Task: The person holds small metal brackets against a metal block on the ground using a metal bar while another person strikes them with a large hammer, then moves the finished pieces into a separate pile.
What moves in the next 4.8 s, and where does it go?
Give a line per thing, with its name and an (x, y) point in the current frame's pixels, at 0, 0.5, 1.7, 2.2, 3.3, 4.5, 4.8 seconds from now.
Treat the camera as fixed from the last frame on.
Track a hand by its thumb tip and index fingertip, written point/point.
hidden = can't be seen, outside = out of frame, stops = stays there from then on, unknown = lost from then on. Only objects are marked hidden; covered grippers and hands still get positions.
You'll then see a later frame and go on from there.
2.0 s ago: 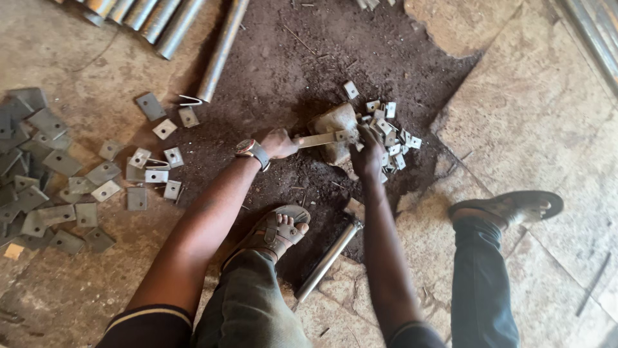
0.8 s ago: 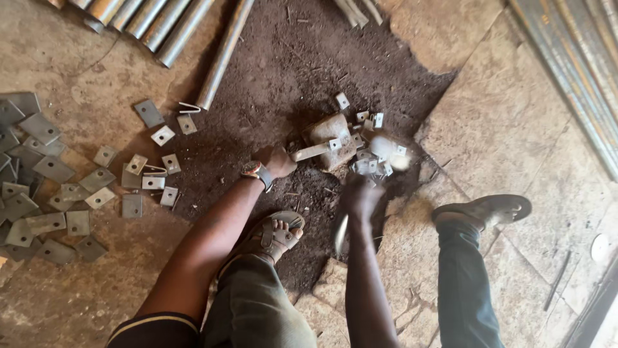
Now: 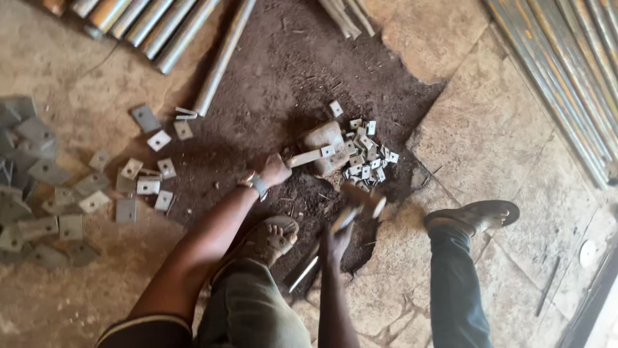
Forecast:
steel-handled hammer: (340, 222) (325, 258) (318, 264) (318, 264) (515, 226) (317, 257) (314, 261)
flat metal bar: (305, 158) (336, 154) (295, 154) (305, 155) (310, 161) (331, 157) (335, 149)
small folded metal bracket: (166, 168) (166, 168) (335, 154) (331, 153) (332, 153) (355, 152) hidden
left hand: (289, 164)/(277, 174) (319, 165)/(318, 156) (272, 164)/(261, 174) (288, 156)/(270, 167) (291, 170)/(278, 180) (309, 173)/(307, 166) (320, 159)/(315, 159)
right hand: (325, 221)/(348, 218) (313, 219)/(325, 214) (337, 156)/(337, 146) (329, 151)/(327, 142) (502, 200)/(505, 192) (322, 234)/(345, 236) (317, 216)/(331, 214)

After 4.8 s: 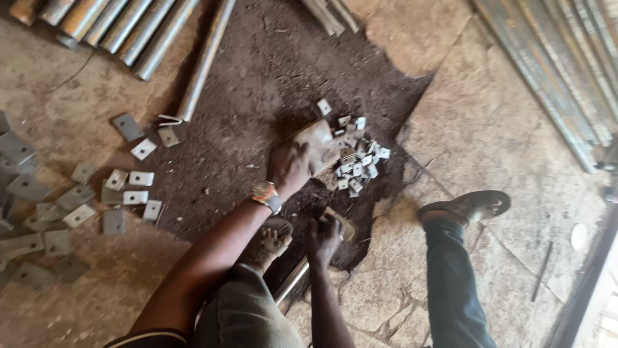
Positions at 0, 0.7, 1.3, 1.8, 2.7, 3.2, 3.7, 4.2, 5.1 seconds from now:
steel-handled hammer: (309, 261) (310, 250) (310, 250) (310, 250) (431, 214) (340, 184) (338, 187) (314, 273) (317, 261)
flat metal bar: (323, 148) (117, 56) (285, 156) (294, 154) (296, 159) (298, 159) (296, 160) (340, 158) (221, 96)
small folded metal bracket: (141, 179) (169, 174) (328, 149) (321, 151) (319, 150) (318, 151) (319, 149) (363, 158) hidden
left hand: (309, 160)/(304, 159) (112, 102)/(122, 115) (262, 168)/(254, 177) (276, 155)/(257, 169) (276, 169)/(266, 178) (280, 171)/(269, 178) (280, 169)/(269, 179) (313, 165)/(313, 156) (198, 128)/(194, 136)
right hand: (310, 216)/(324, 213) (149, 186)/(140, 173) (325, 152)/(325, 140) (316, 152)/(314, 140) (398, 209)/(416, 201) (329, 184)/(342, 174) (337, 179)/(348, 174) (315, 231)/(337, 224) (262, 186)/(255, 173)

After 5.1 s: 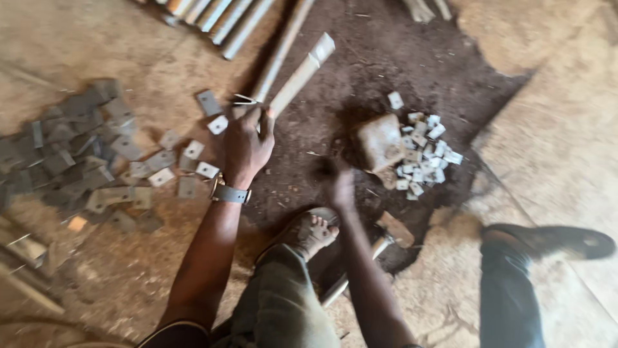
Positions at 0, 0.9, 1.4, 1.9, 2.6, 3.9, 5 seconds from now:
steel-handled hammer: (367, 256) (367, 256) (365, 261) (535, 246) (553, 191) (376, 255) (376, 255)
flat metal bar: (297, 81) (357, 147) (359, 149) (358, 150) (360, 150) (290, 61) (255, 73)
small folded metal bracket: (217, 124) (217, 124) (217, 124) (217, 124) (217, 124) (217, 124) (276, 132)
left hand: (272, 112)/(267, 119) (342, 144)/(321, 153) (338, 151)/(324, 161) (337, 155)/(323, 163) (339, 156)/(329, 158) (266, 104)/(263, 114) (234, 105)/(234, 115)
right hand: (320, 175)/(316, 161) (380, 148)/(379, 140) (362, 242)/(378, 248) (505, 233)/(530, 229) (508, 177)/(536, 173) (247, 163)/(243, 154) (277, 142)/(279, 138)

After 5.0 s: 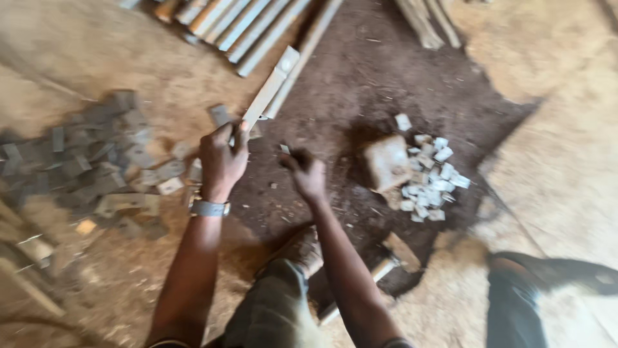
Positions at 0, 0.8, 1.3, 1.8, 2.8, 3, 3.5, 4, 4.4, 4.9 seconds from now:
steel-handled hammer: (379, 273) (379, 273) (366, 286) (466, 268) (412, 214) (444, 211) (388, 256) (366, 276) stops
flat metal bar: (267, 93) (363, 165) (362, 169) (363, 166) (366, 168) (365, 168) (372, 167) (399, 153) (337, 95) (352, 158)
small folded metal bracket: (285, 149) (393, 165) (389, 164) (389, 163) (389, 163) (389, 164) (396, 163) hidden hidden hidden
small folded metal bracket: (215, 182) (215, 182) (215, 182) (215, 182) (215, 182) (215, 182) (215, 182) (215, 182) (213, 180) (399, 172)
left hand: (245, 123)/(244, 132) (345, 161)/(324, 173) (340, 177)/(327, 183) (341, 171)/(332, 176) (342, 180)/(335, 182) (342, 180)/(336, 178) (354, 175)/(346, 177) (362, 175)/(356, 169) (309, 134)/(301, 138) (328, 168)/(317, 174)
right hand: (285, 159)/(287, 155) (385, 161)/(385, 153) (372, 261)/(390, 275) (449, 254)/(464, 246) (400, 192)/(419, 186) (420, 199)/(444, 192) (376, 244)/(398, 246) (317, 220)/(323, 209) (229, 188)/(224, 177) (396, 175)/(401, 163)

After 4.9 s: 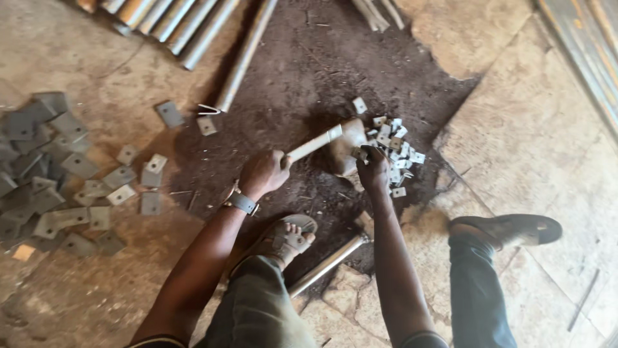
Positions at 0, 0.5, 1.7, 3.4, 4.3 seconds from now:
steel-handled hammer: (333, 259) (333, 259) (436, 187) (340, 255) (340, 255)
flat metal bar: (313, 145) (325, 152) (328, 153) (221, 88) (269, 152)
small folded metal bracket: (209, 110) (209, 110) (209, 110) hidden (305, 176)
left hand: (290, 157)/(280, 164) (310, 154)/(300, 162) (304, 164)/(297, 165) (215, 137)/(208, 128) (246, 182)/(248, 172)
right hand: (357, 157)/(361, 146) (353, 147)/(351, 135) (426, 178)/(440, 168) (225, 138)/(238, 120) (307, 181)/(306, 173)

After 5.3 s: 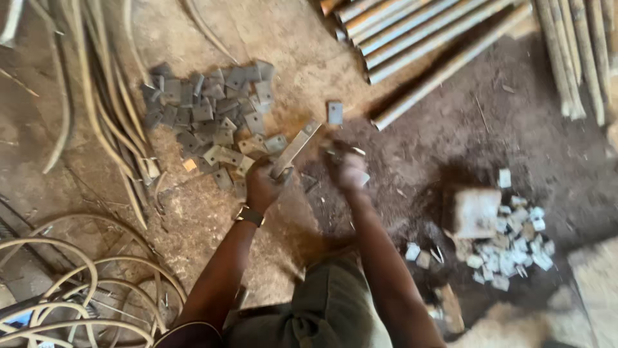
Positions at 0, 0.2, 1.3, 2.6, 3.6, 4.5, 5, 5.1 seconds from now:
steel-handled hammer: (439, 312) (439, 312) (439, 312) (526, 287) (526, 286) (406, 312) stops
flat metal bar: (294, 150) (385, 195) (438, 209) (439, 211) (440, 211) (468, 206) (436, 204) (431, 209)
small folded metal bracket: (436, 254) (436, 254) (436, 254) (436, 254) (436, 254) (437, 257) (483, 213) (484, 214)
small folded metal bracket: (355, 152) (413, 220) (477, 222) (473, 217) (473, 217) hidden hidden hidden
small folded metal bracket: (333, 151) (349, 166) (416, 235) stops
left hand: (287, 177)/(285, 168) (363, 214)/(362, 209) (417, 202)/(400, 206) (420, 207)/(403, 212) (420, 212)/(403, 212) (431, 211)/(427, 206) (409, 202)/(398, 203) (410, 202)/(399, 203)
right hand: (328, 157)/(336, 144) (400, 220)/(414, 218) (467, 215)/(467, 207) (507, 280)/(526, 272) (494, 257)/(525, 264) (429, 259)/(441, 252) (472, 224)/(480, 220) (472, 222)/(488, 217)

